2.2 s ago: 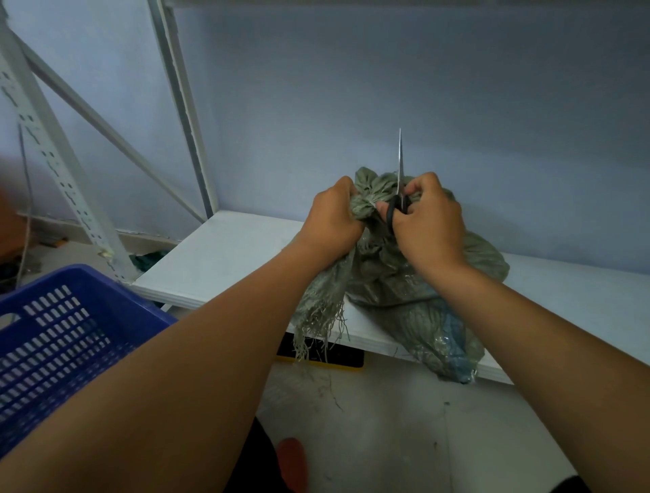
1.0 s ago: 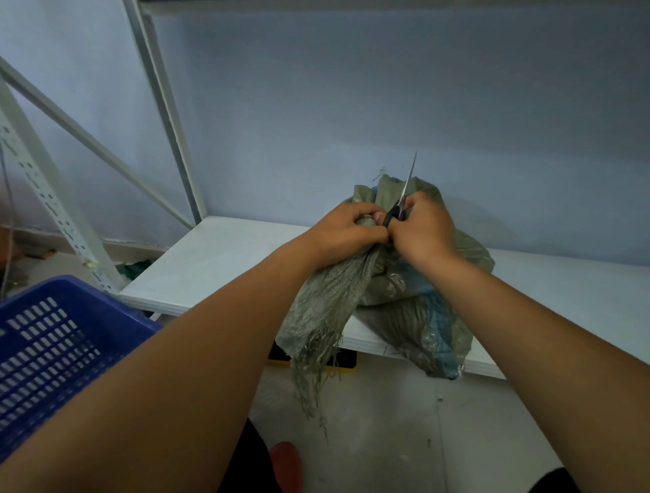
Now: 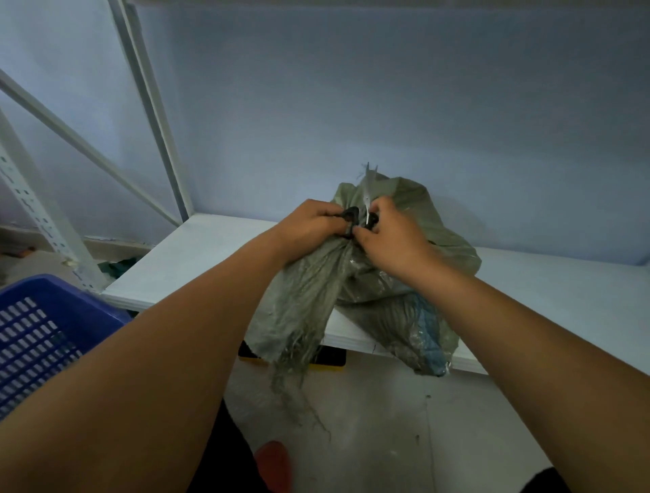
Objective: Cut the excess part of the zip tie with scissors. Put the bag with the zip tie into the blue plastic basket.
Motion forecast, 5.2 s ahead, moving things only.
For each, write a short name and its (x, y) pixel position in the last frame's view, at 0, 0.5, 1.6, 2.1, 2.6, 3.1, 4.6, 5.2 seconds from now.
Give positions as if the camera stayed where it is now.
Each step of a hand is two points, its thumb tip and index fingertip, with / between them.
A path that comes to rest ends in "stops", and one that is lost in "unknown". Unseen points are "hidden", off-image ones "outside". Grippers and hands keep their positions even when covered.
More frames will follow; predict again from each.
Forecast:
green woven sack with zip tie: (374, 269) (382, 270) (412, 256) (421, 252) (424, 250) (424, 251) (406, 283) (392, 311)
black-handled scissors: (367, 206) (375, 207) (537, 252) (544, 290) (527, 311) (521, 315) hidden (516, 332)
left hand: (344, 228)/(348, 230) (371, 243)/(373, 238) (491, 276)/(493, 247) (506, 275)/(508, 244) (511, 275)/(508, 244) (509, 276)/(506, 244) (393, 244)/(385, 195) (352, 258)/(354, 237)
right hand: (355, 225)/(367, 214) (372, 226)/(382, 234) (526, 266)/(531, 284) (534, 302)/(544, 315) (519, 319)/(535, 328) (523, 322)/(531, 325) (394, 227)/(399, 241) (347, 229)/(345, 260)

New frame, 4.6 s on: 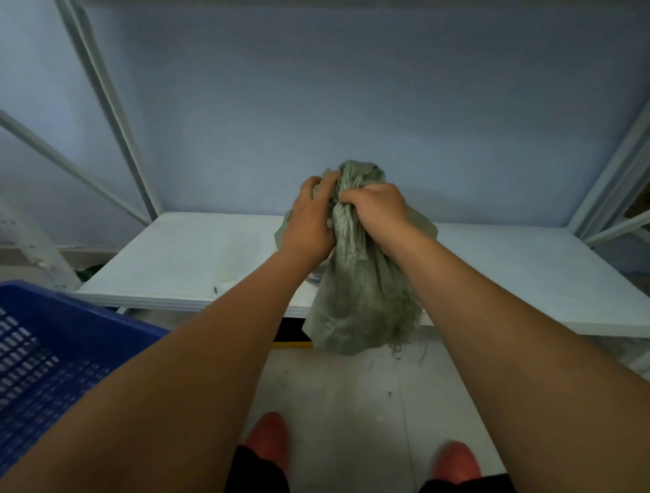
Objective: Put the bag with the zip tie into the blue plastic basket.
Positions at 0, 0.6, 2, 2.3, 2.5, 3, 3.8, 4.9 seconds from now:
green woven sack with zip tie: (357, 244) (345, 265) (295, 244) (291, 244) (293, 242) (298, 246) (305, 252) (311, 256)
left hand: (344, 213)/(335, 172) (309, 225)/(310, 209) unknown
right hand: (342, 196)/(349, 209) (301, 199)/(301, 224) (285, 212)/(275, 214) (289, 206)/(278, 207) (302, 210)/(294, 210) (297, 221)/(311, 209) (307, 241)/(328, 177) (284, 274)/(302, 200)

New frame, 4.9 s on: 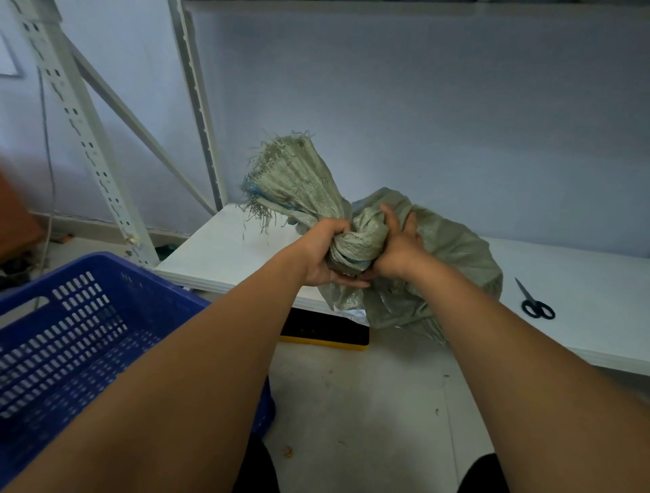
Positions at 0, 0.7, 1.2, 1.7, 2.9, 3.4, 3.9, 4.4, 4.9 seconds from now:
green woven sack with zip tie: (391, 259) (388, 262) (384, 246) (376, 241) (305, 215) (243, 205) (156, 216) (88, 255) (26, 294)
left hand: (353, 239)/(371, 246) (360, 184)/(374, 224) (325, 166)/(358, 196) (332, 179)/(371, 218) (233, 158)/(275, 189) (154, 158)/(220, 180) (52, 159)/(138, 185) outside/(54, 188) outside
right hand: (361, 274)/(385, 203) (391, 229)/(386, 235) (418, 190)/(400, 182) (419, 176)/(403, 169) (307, 141)/(288, 130) (221, 118)/(201, 117) (118, 127)/(100, 110) (27, 136)/outside outside

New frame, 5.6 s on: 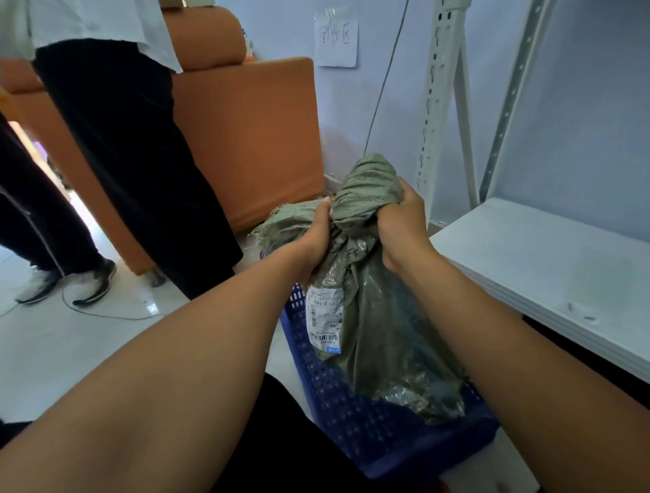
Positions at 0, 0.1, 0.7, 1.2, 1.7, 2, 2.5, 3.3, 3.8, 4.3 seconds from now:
green woven sack with zip tie: (371, 290) (367, 295) (352, 339) (356, 335) (359, 340) (360, 342) (365, 358) (369, 366) (380, 367) (397, 374)
left hand: (330, 201)/(360, 249) (329, 206)/(354, 256) (329, 247)/(316, 252) (352, 233)/(348, 238) (351, 219)/(359, 227) (353, 218)/(356, 224) (342, 274)/(323, 282) (363, 315)/(350, 292) (361, 315)/(358, 298) (419, 272)/(411, 266)
right hand: (378, 200)/(367, 176) (376, 206)/(366, 183) (353, 317)/(361, 311) (349, 329)/(377, 288) (341, 316)/(334, 282) (351, 336)/(345, 317) (382, 384)/(389, 358) (355, 361)/(373, 323) (357, 318)/(372, 296) (414, 306)/(420, 299)

